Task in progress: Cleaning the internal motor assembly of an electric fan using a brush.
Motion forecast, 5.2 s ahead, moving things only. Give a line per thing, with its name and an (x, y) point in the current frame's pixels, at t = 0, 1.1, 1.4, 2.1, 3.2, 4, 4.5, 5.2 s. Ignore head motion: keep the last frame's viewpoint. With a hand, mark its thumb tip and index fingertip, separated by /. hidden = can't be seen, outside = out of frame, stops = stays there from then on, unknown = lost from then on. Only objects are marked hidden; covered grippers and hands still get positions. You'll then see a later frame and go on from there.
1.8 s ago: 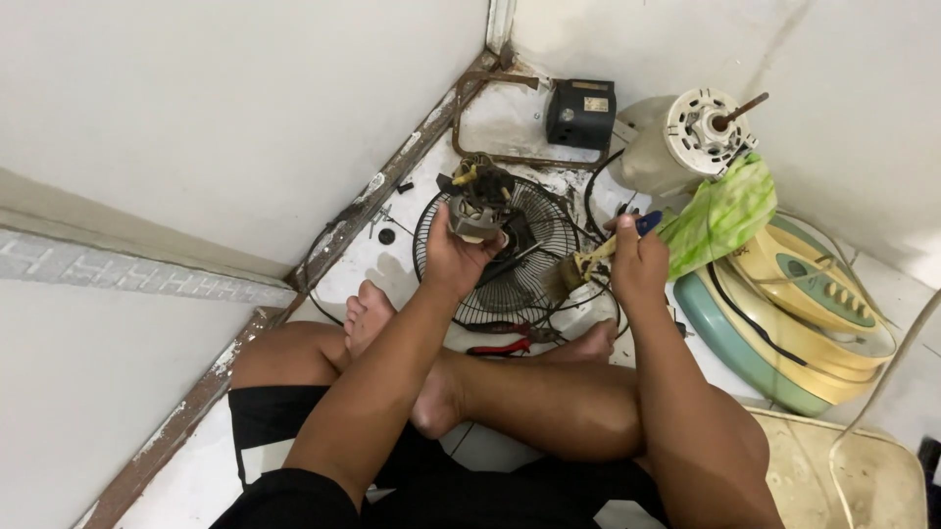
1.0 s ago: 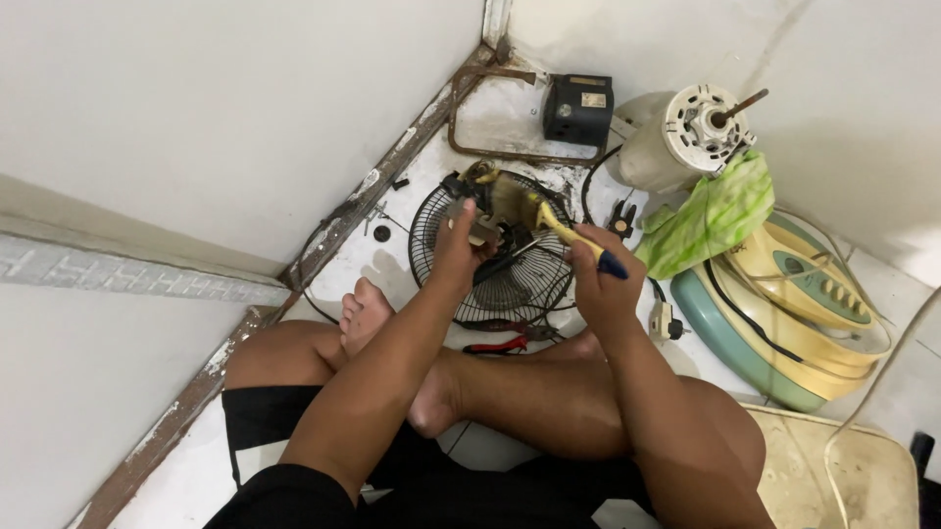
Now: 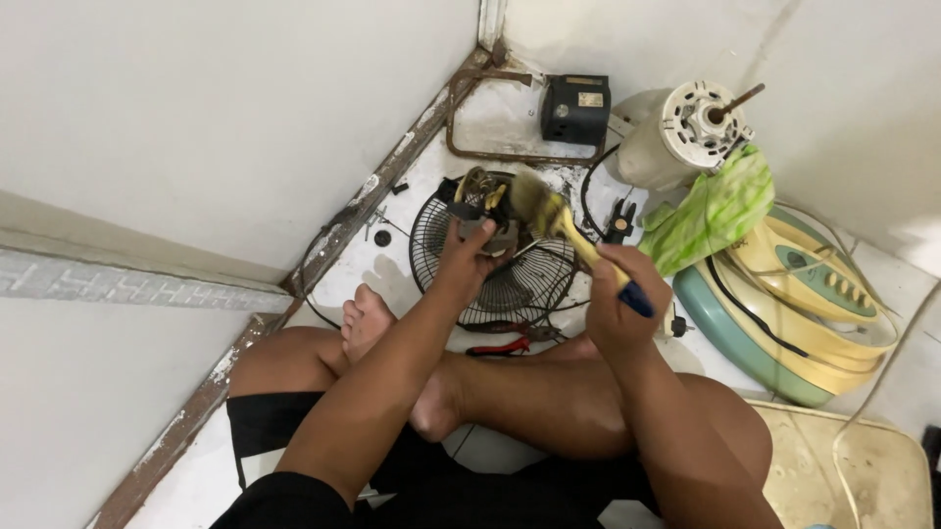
small fan motor assembly with wires: (482, 210) (489, 217) (498, 219) (508, 234) (522, 249) (529, 248) (521, 241) (520, 235)
yellow paintbrush with blue handle tip: (576, 238) (611, 256) (628, 220) (626, 224) (588, 234) (619, 219) (628, 238) (625, 229)
left hand: (487, 221)/(477, 209) (503, 236)/(484, 216) (499, 240)/(483, 215) (516, 259)/(494, 224) (523, 276)/(510, 233) (534, 276)/(506, 222) (532, 267)/(497, 211) (528, 256)/(490, 210)
right hand: (608, 259)/(603, 252) (647, 256)/(637, 261) (685, 231)/(672, 220) (640, 234)/(642, 224) (633, 230)/(620, 228) (650, 229)/(648, 220) (679, 247)/(682, 238) (644, 238)/(653, 236)

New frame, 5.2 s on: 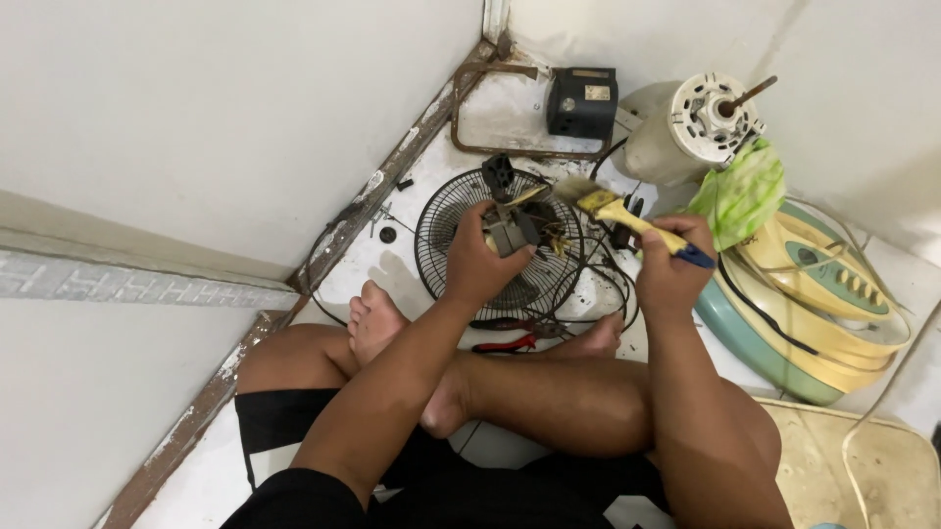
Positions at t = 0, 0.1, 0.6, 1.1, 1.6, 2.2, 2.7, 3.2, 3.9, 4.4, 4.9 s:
small fan motor assembly with wires: (522, 228) (523, 229) (521, 225) (527, 227) (530, 236) (535, 237) stops
yellow paintbrush with blue handle tip: (629, 220) (620, 224) (599, 228) (612, 217) (582, 229) (602, 233) (613, 229) (631, 218) (621, 231) (647, 216) (646, 231)
left hand: (530, 249)/(491, 203) (533, 250)/(492, 204) (529, 246)/(490, 203) (534, 249)/(495, 204) (539, 263)/(508, 212) (540, 265)/(513, 212) (537, 270)/(521, 218) stops
right hand: (648, 229)/(658, 227) (653, 232)/(660, 231) (638, 242)/(643, 238) (635, 229)/(644, 230) (596, 242)/(605, 235) (621, 241)/(627, 239) (636, 226)/(645, 229) (651, 216)/(658, 221) (644, 230)/(650, 233) (678, 214)/(678, 217) (678, 228)/(677, 231)

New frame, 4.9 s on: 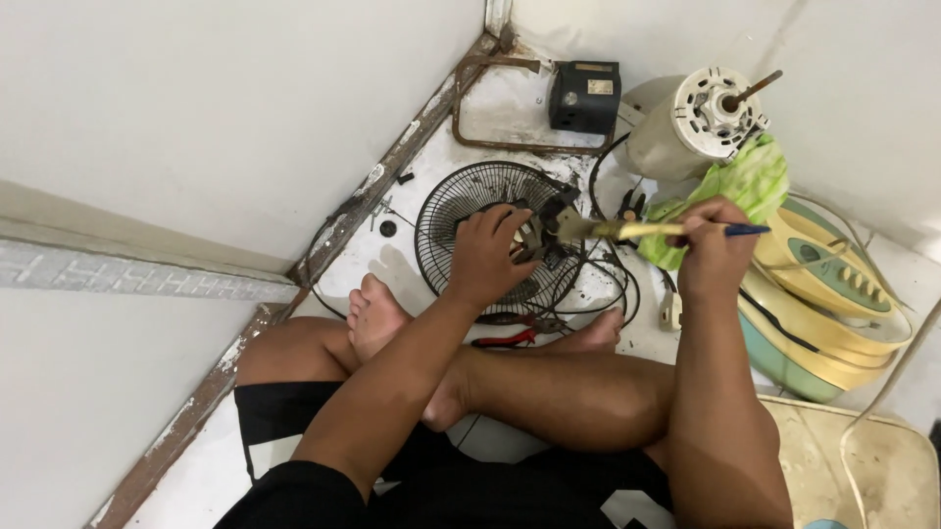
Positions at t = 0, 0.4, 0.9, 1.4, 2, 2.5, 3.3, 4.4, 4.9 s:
small fan motor assembly with wires: (541, 232) (540, 228) (538, 231) (541, 230) (520, 214) (509, 202) (508, 200) (501, 195) (499, 196)
yellow paintbrush with blue handle tip: (650, 229) (656, 212) (647, 230) (637, 218) (649, 209) (620, 209) (628, 212) (594, 233) (595, 221)
left hand: (535, 264)/(526, 212) (534, 265)/(522, 211) (533, 267)/(526, 214) (539, 266)/(524, 210) (526, 231)/(504, 204) (501, 214)/(486, 197) (480, 203)/(501, 201) (468, 198)/(507, 204) (469, 197)/(506, 207)
right hand: (681, 227)/(681, 230) (693, 222)/(688, 221) (681, 227)/(677, 228) (656, 218)/(664, 223) (691, 213)/(685, 215) (679, 207)/(662, 218) (689, 211)/(683, 215) (619, 240)/(616, 240) (630, 237)/(628, 232)

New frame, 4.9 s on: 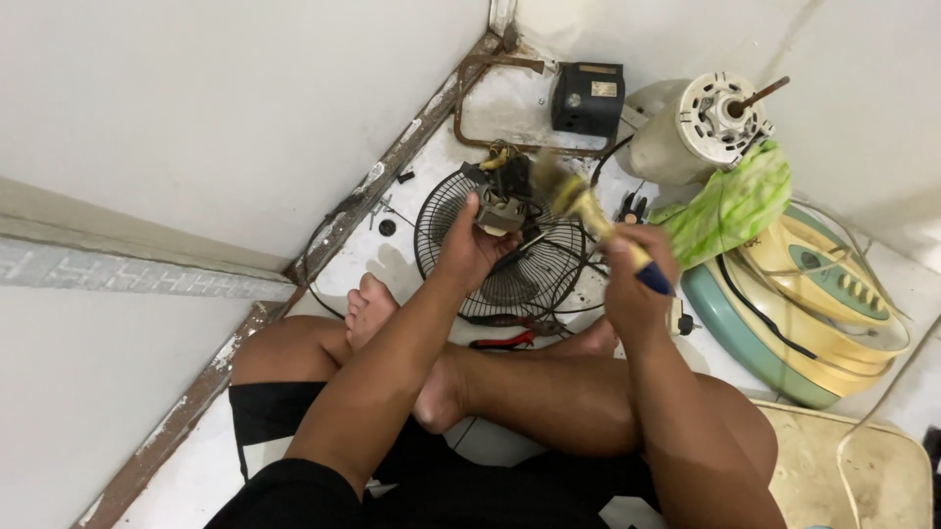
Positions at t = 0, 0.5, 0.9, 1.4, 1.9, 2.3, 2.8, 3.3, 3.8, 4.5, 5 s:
yellow paintbrush with blue handle tip: (597, 220) (623, 232) (603, 227) (578, 237) (599, 224) (599, 232) (602, 225) (608, 231) (594, 226) (616, 226) (607, 218)
left hand: (471, 195)/(508, 205) (483, 197)/(500, 193) (486, 198)/(496, 194) (491, 200)/(491, 194) (490, 198)/(484, 193) (497, 205)/(476, 192) (505, 211)/(481, 192) (506, 213)/(481, 192) (510, 214)/(487, 193) (508, 211)/(486, 195) (486, 196)/(476, 191)
right hand: (632, 237)/(629, 232) (646, 244)/(639, 247) (632, 244)/(632, 239) (604, 250)/(605, 245) (620, 243)/(617, 231) (639, 241)/(630, 239) (633, 227)/(627, 232) (656, 229)/(643, 235) (635, 226)/(626, 230) (673, 213)/(647, 225) (673, 211)/(646, 214)

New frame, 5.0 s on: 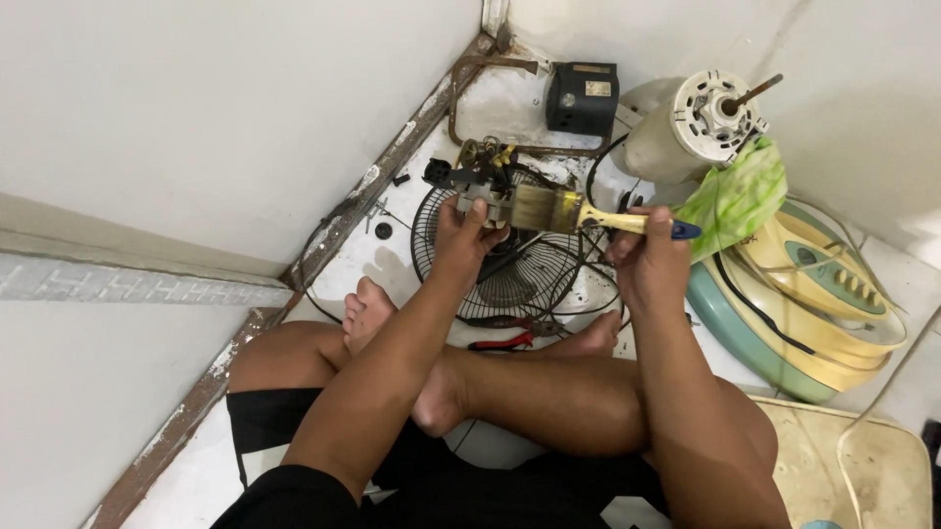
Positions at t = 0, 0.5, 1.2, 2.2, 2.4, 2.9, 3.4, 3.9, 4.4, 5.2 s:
small fan motor assembly with wires: (484, 185) (480, 179) (479, 182) (486, 189) (501, 192) (529, 215) (554, 234) (555, 232) (533, 230) (522, 221)
yellow paintbrush with blue handle tip: (600, 217) (575, 222) (584, 223) (584, 229) (636, 219) (652, 173) (603, 190) (634, 174) (617, 190) (624, 188)
left hand: (479, 198)/(469, 192) (469, 198)/(474, 196) (473, 198)/(475, 198) (484, 204)/(472, 196) (507, 217)/(474, 192) (536, 255)/(493, 192) (521, 255)/(529, 224) (504, 248)/(527, 211) (509, 232)/(508, 210) (517, 244)/(494, 203)
right hand: (666, 209)/(639, 212) (637, 215)/(611, 217) (637, 224)/(624, 228) (623, 228)/(619, 231) (681, 220)/(676, 223) (679, 208)/(683, 187) (598, 235)/(605, 197) (577, 250)/(622, 205) (548, 263)/(597, 204) (561, 243)/(601, 218)

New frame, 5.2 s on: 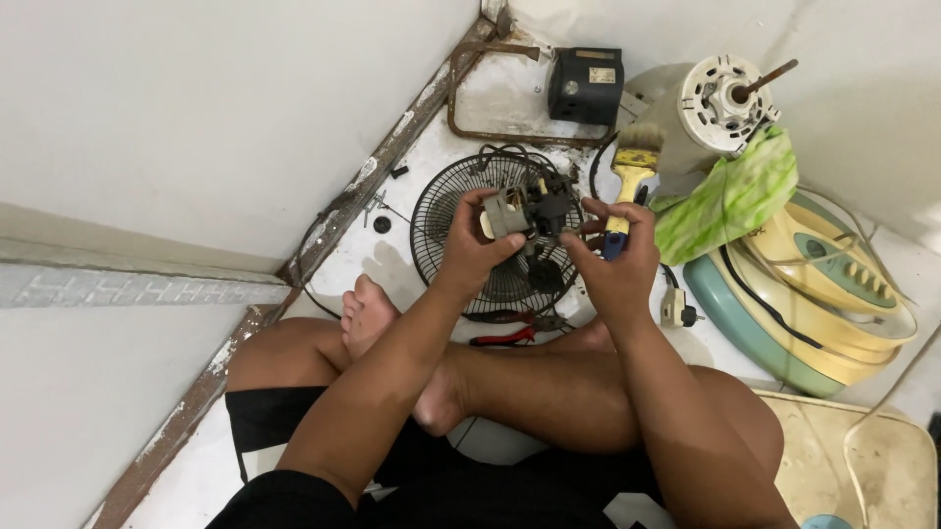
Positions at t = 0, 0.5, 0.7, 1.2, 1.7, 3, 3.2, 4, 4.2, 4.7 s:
yellow paintbrush with blue handle tip: (631, 179) (663, 187) (660, 266) (589, 398) (460, 356) (629, 238) (636, 228) (626, 236) (612, 233) (665, 230)
left hand: (519, 237)/(496, 193) (519, 236)/(493, 197) (521, 237)/(494, 197) (528, 239)/(504, 199) (518, 232)/(491, 195) (537, 245)/(497, 185) (542, 250)/(506, 189) stops
right hand: (565, 236)/(607, 210) (609, 233)/(645, 206) (639, 326)/(650, 279) (742, 383)/(729, 309) (558, 472)/(550, 396) (591, 237)/(599, 220) (610, 226)/(615, 208) (593, 226)/(602, 207) (593, 230)/(598, 211) (620, 219)/(619, 205)

